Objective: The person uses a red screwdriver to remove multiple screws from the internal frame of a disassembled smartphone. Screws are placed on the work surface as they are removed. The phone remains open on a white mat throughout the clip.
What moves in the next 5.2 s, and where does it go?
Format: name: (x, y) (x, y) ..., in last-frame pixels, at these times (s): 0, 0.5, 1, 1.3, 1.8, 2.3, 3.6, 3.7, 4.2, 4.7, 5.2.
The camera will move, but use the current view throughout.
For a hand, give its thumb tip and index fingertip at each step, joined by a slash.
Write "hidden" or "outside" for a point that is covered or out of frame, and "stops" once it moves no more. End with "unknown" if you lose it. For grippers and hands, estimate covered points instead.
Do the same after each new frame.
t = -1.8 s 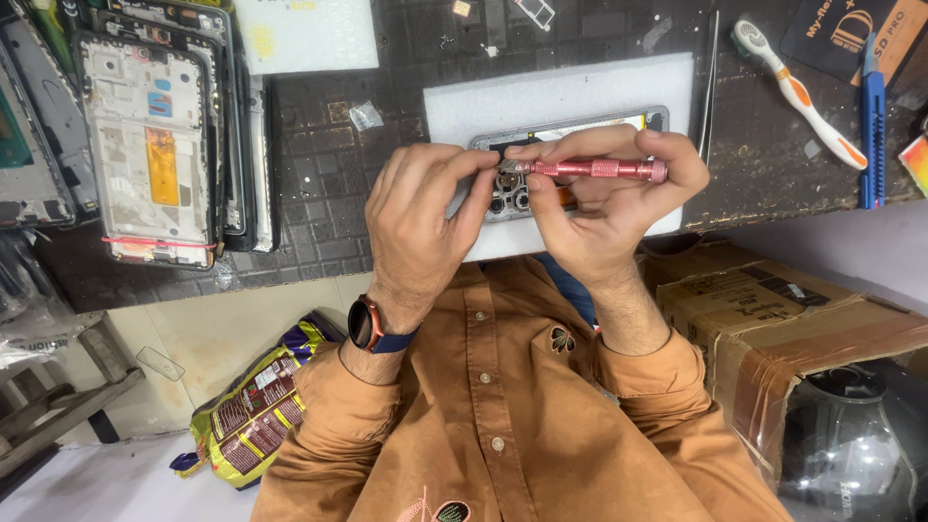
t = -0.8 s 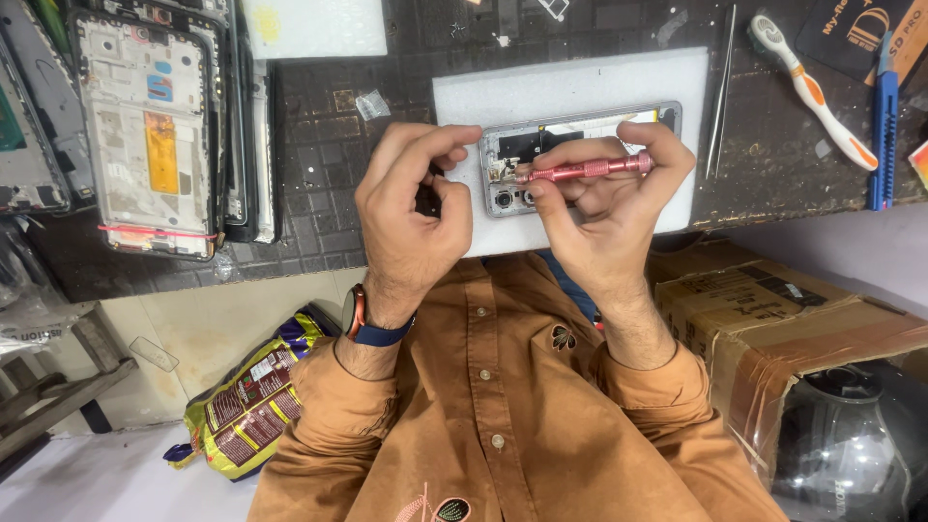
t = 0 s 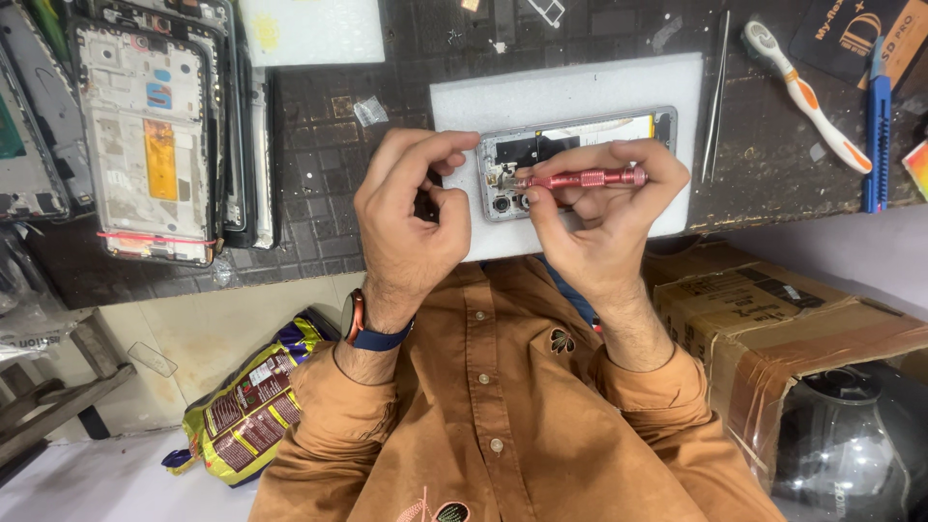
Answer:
red precision screwdriver: (580, 178) hidden hidden hidden hidden hidden (665, 138) (666, 136) (679, 147) stops
left hand: (433, 186)/(466, 136) (434, 182)/(463, 138) (436, 183)/(465, 136) (426, 179)/(458, 133) (426, 183)/(458, 139) (426, 181)/(461, 137) (451, 145)/(452, 123) (456, 136)/(442, 113) (478, 40)/(449, 30) (472, 34)/(451, 41) (516, 119)/(492, 110)
right hand: (542, 186)/(610, 157) (504, 215)/(512, 199) (490, 231)/(483, 205) (517, 218)/(525, 189) (502, 201)/(542, 174) (506, 203)/(557, 174) (639, 138)/(717, 99) (647, 138)/(720, 103) (662, 127)/(739, 92) (658, 135)/(727, 103) (655, 143)/(729, 110)

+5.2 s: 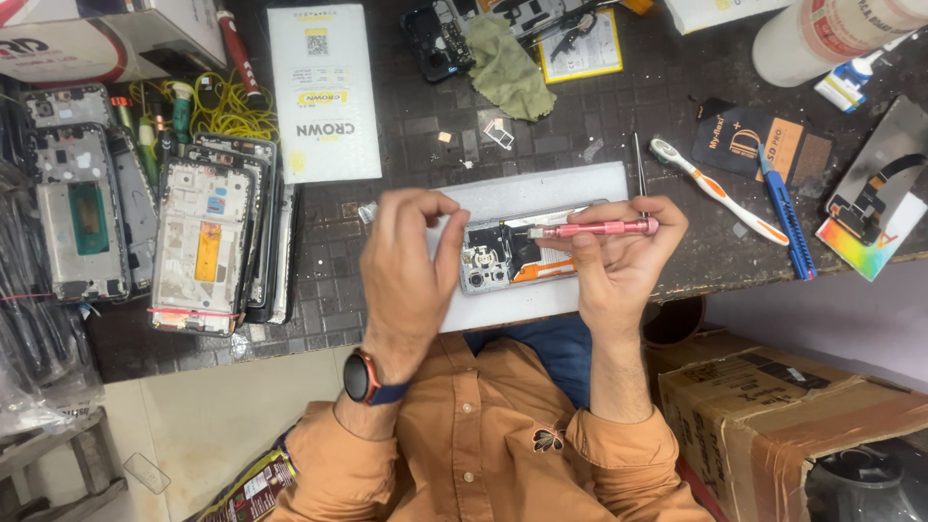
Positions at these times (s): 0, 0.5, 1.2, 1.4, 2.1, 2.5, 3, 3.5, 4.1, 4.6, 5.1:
red precision screwdriver: (596, 228) (611, 232) (568, 255) (558, 255) (539, 257) (541, 255) (546, 254) (559, 241) (621, 242) (698, 238) (692, 240)
left hand: (462, 214)/(442, 208) (479, 253)/(463, 248) (479, 258)/(474, 246) (474, 257)/(473, 243) (475, 256)/(471, 239) (475, 255)/(471, 241) (475, 254)/(471, 237) (429, 252)/(446, 222) (444, 260)/(439, 209) (508, 291)/(475, 216) (502, 288)/(470, 218)
right hand: (580, 229)/(631, 202) (590, 229)/(656, 213) (533, 240)/(614, 223) (521, 237)/(605, 215) (499, 233)/(571, 220) (505, 243)/(573, 230) (515, 249)/(576, 238) (534, 239)/(600, 222) (597, 227)/(682, 219) (675, 223)/(752, 217) (672, 231)/(740, 221)

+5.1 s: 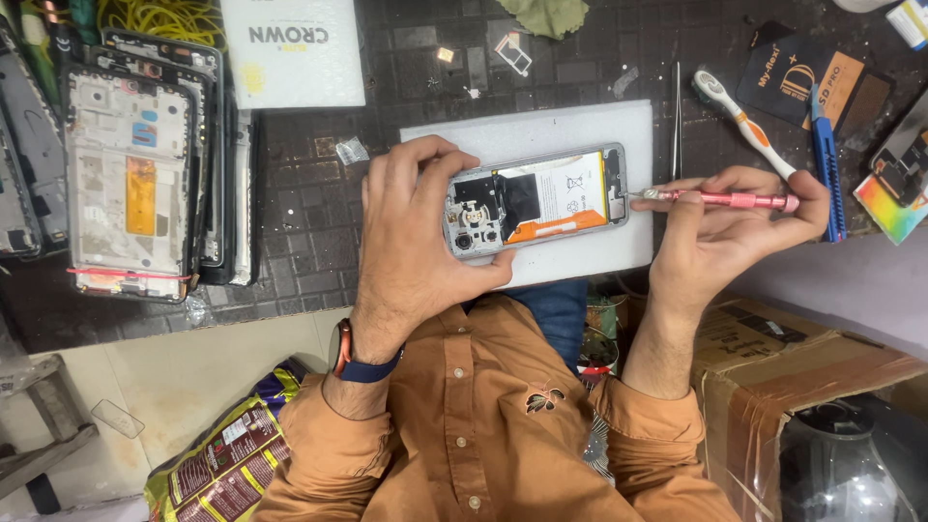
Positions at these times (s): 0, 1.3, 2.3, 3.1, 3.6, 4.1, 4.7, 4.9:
red precision screwdriver: (721, 199) (717, 203) (665, 194) (681, 197) (670, 193) (665, 194) (684, 193) (687, 198)
left hand: (502, 251)/(468, 166) (502, 250)/(469, 163) (501, 250)/(467, 160) (502, 249)/(467, 159) (502, 247)/(468, 157) (502, 246)/(468, 158) (503, 211)/(461, 136) (442, 102)/(423, 76)
right hand: (697, 186)/(783, 180) (695, 194)/(771, 187) (676, 181)/(693, 162) (675, 210)/(719, 192) (669, 201)/(737, 197) (669, 208)/(733, 207) (663, 198)/(701, 171) (666, 200)/(704, 176)

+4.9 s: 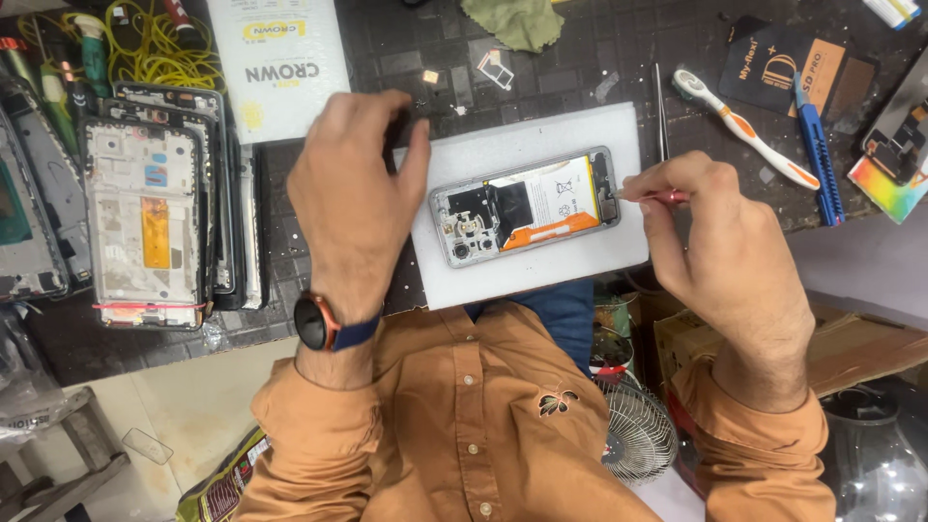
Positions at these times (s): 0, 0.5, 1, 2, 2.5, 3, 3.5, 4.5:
red precision screwdriver: (666, 197) (685, 189) (691, 176) (557, 224) (557, 230) (645, 203) (696, 181) (620, 193)
left hand: (424, 128)/(404, 105) (418, 93)/(399, 99) (408, 87)/(399, 83) (434, 163)/(453, 187) (457, 168)/(458, 187) (423, 157)/(488, 168) (506, 195)/(517, 174) (505, 195)/(514, 180)
right hand: (648, 201)/(678, 175) (660, 191)/(703, 163) (654, 188)/(725, 140) (494, 197)/(655, 220) (491, 197)/(613, 230) (584, 198)/(776, 183) (653, 174)/(795, 170) (562, 185)/(706, 179)

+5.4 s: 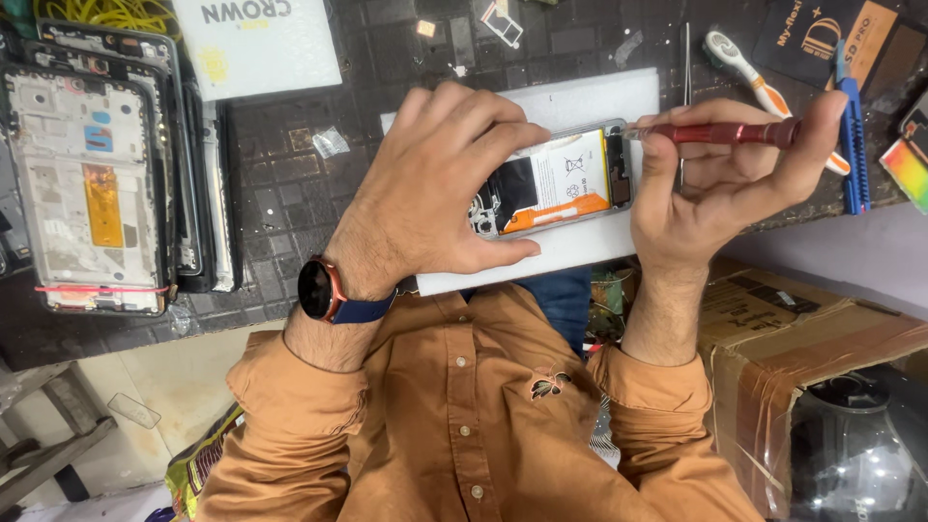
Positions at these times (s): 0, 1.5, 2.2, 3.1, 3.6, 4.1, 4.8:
red precision screwdriver: (710, 133) (668, 122) (664, 124) (690, 125) (644, 128) hidden hidden
left hand: (528, 251)/(538, 133) (511, 243)/(541, 132) (513, 243)/(543, 133) (515, 241)/(543, 131) (516, 244)/(546, 131) (519, 238)/(539, 129) (523, 243)/(539, 134)
right hand: (654, 125)/(830, 123) (668, 124)/(722, 101) (649, 131)/(715, 106) (646, 130)/(732, 119) (624, 137)/(677, 112) (537, 271)/(564, 244) (543, 264)/(559, 247)

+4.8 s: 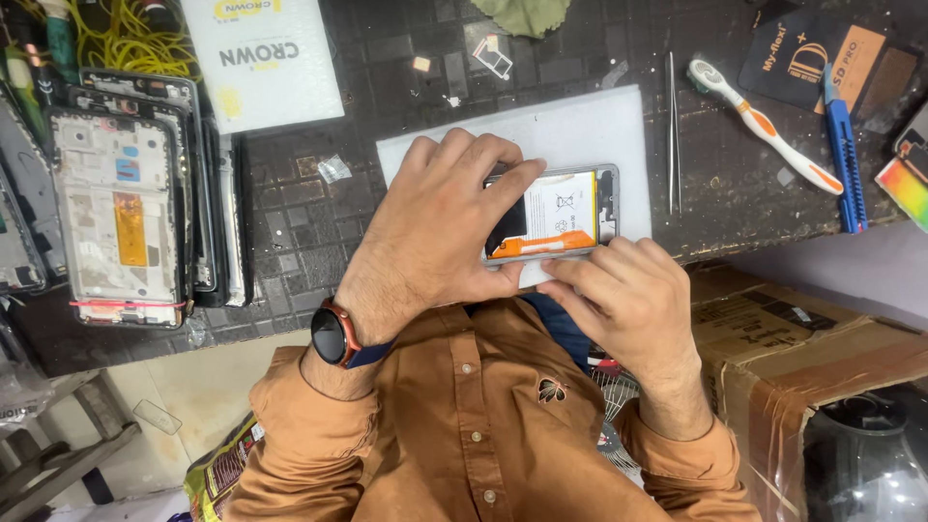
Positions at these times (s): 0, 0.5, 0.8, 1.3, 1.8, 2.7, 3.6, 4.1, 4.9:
red precision screwdriver: hidden hidden hidden (582, 293) (741, 337) (666, 334) (689, 310) (713, 217) (668, 203)
left hand: (519, 267)/(531, 165) (394, 129)/(378, 109) (402, 123)/(385, 120) (388, 106)/(373, 107) (479, 262)/(502, 266) (521, 286)/(537, 307) (477, 295)/(544, 276) (458, 197)/(454, 176) (460, 201)/(456, 176)
right hand: (540, 286)/(554, 269) (538, 283)/(555, 273) (538, 283)/(554, 270) (549, 293)/(565, 269) (740, 338)/(778, 335) (614, 307)/(781, 327) (623, 294)/(844, 314) (664, 190)/(836, 209) (637, 186)/(685, 169)

